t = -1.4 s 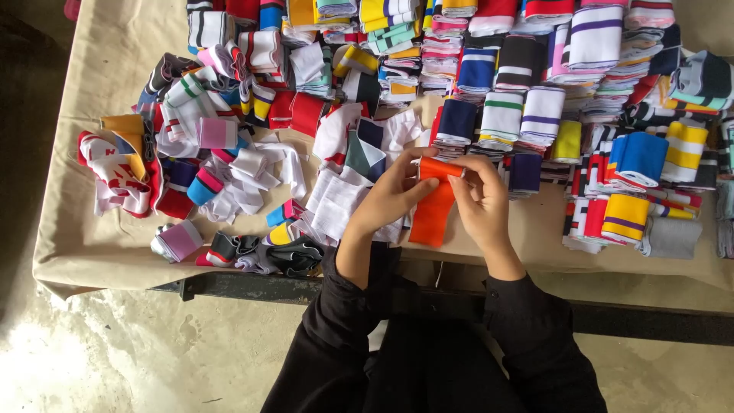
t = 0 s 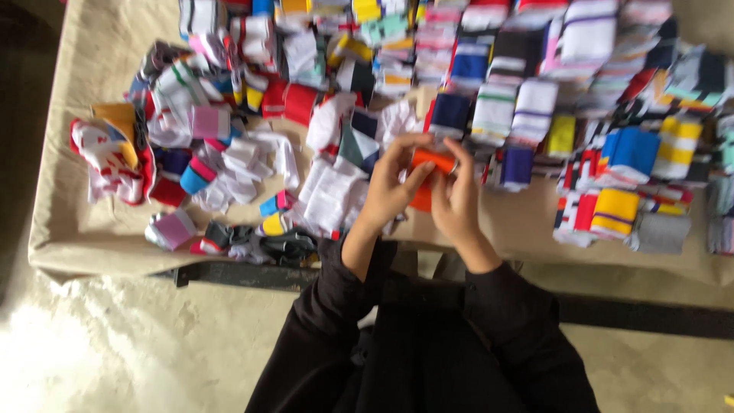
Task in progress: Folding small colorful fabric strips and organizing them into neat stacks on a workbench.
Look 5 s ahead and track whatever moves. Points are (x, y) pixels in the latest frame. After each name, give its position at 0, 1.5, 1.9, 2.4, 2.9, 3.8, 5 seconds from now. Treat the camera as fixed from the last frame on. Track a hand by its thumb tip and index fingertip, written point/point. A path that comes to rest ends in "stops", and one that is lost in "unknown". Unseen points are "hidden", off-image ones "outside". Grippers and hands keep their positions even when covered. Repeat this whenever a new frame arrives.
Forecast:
orange fabric strip: (430, 172) (426, 170) (424, 166) (418, 163) (447, 109) stops
white fabric strip: (243, 154) (243, 154) (243, 154) (243, 154) (243, 154) (243, 154) (255, 131)
left hand: (432, 162)/(430, 134) (420, 156)/(420, 133) (397, 142)/(414, 140) (419, 170)/(410, 128) (403, 147)/(391, 116) (397, 143)/(390, 115) (295, 134)/(295, 113)
right hand: (439, 171)/(446, 139) (435, 172)/(437, 151) (443, 166)/(431, 164) (421, 177)/(422, 163) (452, 125)/(470, 111) (457, 125)/(463, 134) (411, 173)/(400, 168)

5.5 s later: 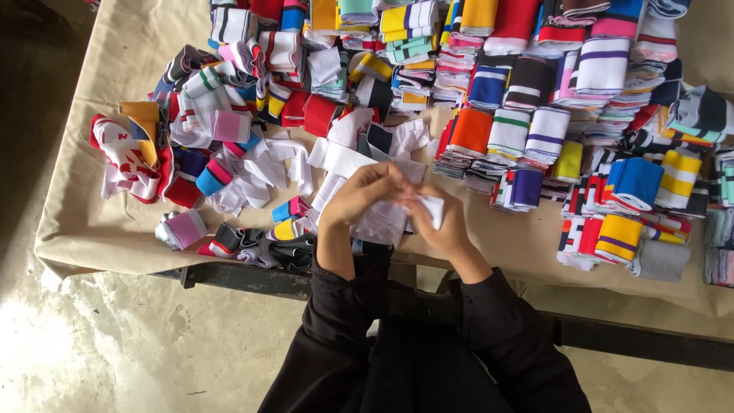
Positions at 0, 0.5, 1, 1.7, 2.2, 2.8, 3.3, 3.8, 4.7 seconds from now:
white fabric strip: (378, 174) (412, 170) (392, 188) (419, 210) (439, 229) (428, 217) (431, 209) (437, 209) (437, 212)
left hand: (402, 177)/(409, 184) (413, 158)/(414, 175) (366, 143)/(371, 153) (426, 175)/(425, 176) (429, 174)/(435, 174) (431, 176)/(431, 180) (444, 179)/(440, 179) (449, 186)/(450, 175) (431, 177)/(442, 180)
right hand: (409, 201)/(409, 192) (463, 179)/(455, 171) (435, 237)/(425, 248) (408, 242)/(429, 242) (431, 276)/(436, 264) (426, 248)/(432, 243) (443, 187)/(448, 184) (448, 185)/(446, 183) (465, 184)/(448, 190)

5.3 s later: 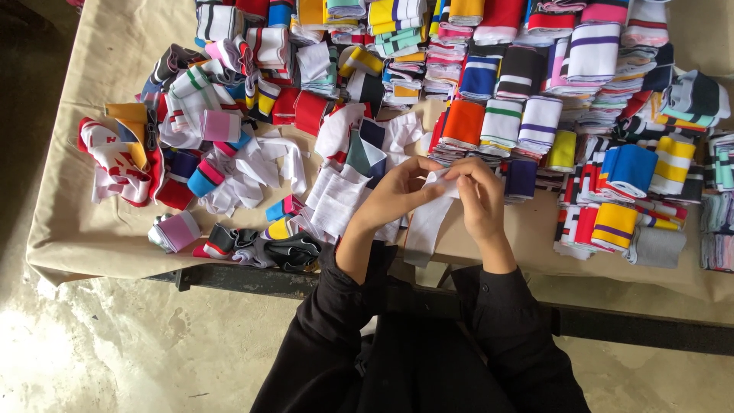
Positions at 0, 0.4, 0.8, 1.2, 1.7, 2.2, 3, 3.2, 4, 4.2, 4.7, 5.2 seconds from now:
left hand: (442, 194)/(440, 173) (427, 167)/(431, 163) (434, 177)/(431, 155) (425, 166)/(432, 162) (437, 176)/(436, 176) (434, 166)/(434, 162) (426, 171)/(427, 158) (417, 171)/(427, 158) (424, 175)/(433, 165) (426, 184)/(437, 166) (434, 176)/(430, 169) (421, 172)/(429, 170)
right hand: (460, 173)/(446, 178) (444, 175)/(452, 152) (445, 171)/(446, 165) (452, 173)/(444, 181) (456, 172)/(442, 183) (442, 180)/(443, 166) (438, 189)/(437, 164) (439, 185)/(435, 154) (426, 188)/(435, 178) (436, 181)/(437, 182) (442, 176)/(444, 168) (455, 174)/(447, 177)

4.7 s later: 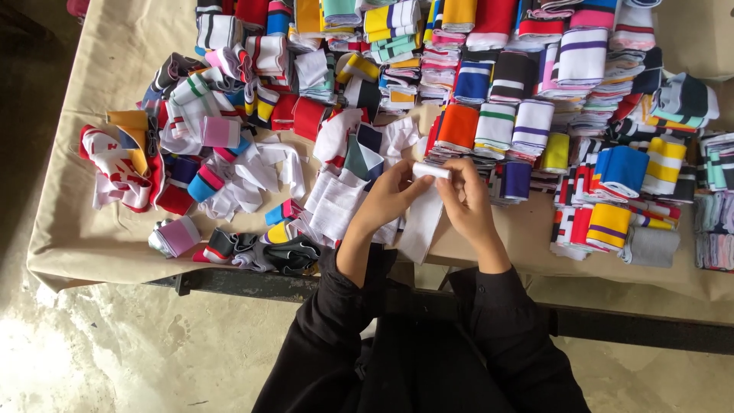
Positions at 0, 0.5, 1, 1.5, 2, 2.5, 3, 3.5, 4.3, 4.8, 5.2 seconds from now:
white fabric strip: (425, 201) (428, 199) (422, 195) (424, 183) (428, 188) (433, 176) (434, 173) (432, 174) (428, 187) (427, 171) (418, 171)
left hand: (431, 180)/(427, 173) (418, 176)/(426, 174) (417, 171)/(418, 161) (425, 169)/(425, 147) (426, 165)/(428, 165) (439, 177)/(433, 174) (432, 174)/(430, 165) (432, 173)/(431, 162) (412, 166)/(423, 156) (427, 177)/(433, 155) (422, 168)/(421, 144)
right hand: (439, 179)/(440, 172) (451, 178)/(443, 180) (443, 183)/(439, 166) (435, 180)/(430, 169) (442, 173)/(440, 167) (443, 175)/(437, 171) (447, 176)/(443, 170) (441, 178)/(440, 169) (452, 177)/(440, 184) (428, 192)/(438, 151) (430, 190)/(430, 150)

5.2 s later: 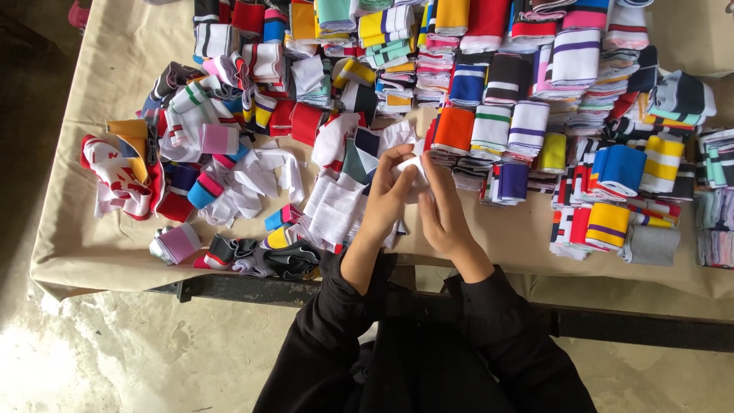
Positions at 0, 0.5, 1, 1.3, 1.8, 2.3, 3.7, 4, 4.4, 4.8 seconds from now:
white fabric strip: (413, 173) (418, 175) (430, 180) (428, 180) (421, 174) (417, 175) (441, 167) (461, 129) (454, 121) (515, 112)
left hand: (418, 170)/(416, 147) (411, 181)/(416, 149) (427, 189)/(426, 163) (411, 174)/(417, 157) (419, 175)/(414, 153) (419, 176)/(419, 158) (414, 170)/(401, 139) (405, 163)/(396, 139) stops
right hand: (425, 192)/(424, 153) (419, 186)/(425, 159) (447, 177)/(448, 171) (447, 176)/(443, 176) (446, 175)/(430, 164) (423, 192)/(441, 150) (449, 178)/(457, 174) (467, 142)/(476, 137) (460, 131)/(467, 126) (518, 123)/(526, 119)

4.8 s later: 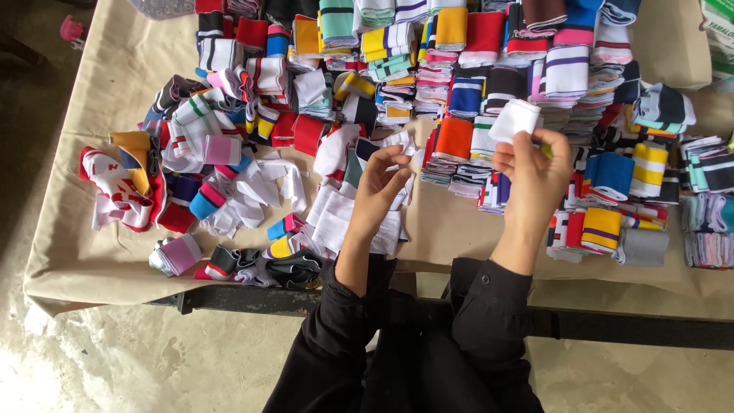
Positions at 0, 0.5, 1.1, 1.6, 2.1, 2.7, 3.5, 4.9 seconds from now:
white fabric strip: (515, 122) (524, 133) (492, 130) stops
red fabric strip with pale pink back: (309, 134) (309, 134) (309, 134) (309, 134) (309, 134) (309, 134) (306, 134) (361, 188)
left hand: (409, 172)/(401, 148) (409, 170)/(401, 147) (406, 169)/(398, 145) (405, 169)/(398, 145) (368, 164)/(364, 145) (333, 165)/(318, 146) (317, 154)/(290, 139) (403, 183)/(408, 200)
right hand: (519, 132)/(527, 128) (535, 146)/(542, 140) (500, 139)/(510, 132) (504, 144)/(509, 136) (483, 156)/(486, 157) (433, 189)/(424, 186) (425, 192)/(417, 189) (419, 195)/(416, 189)

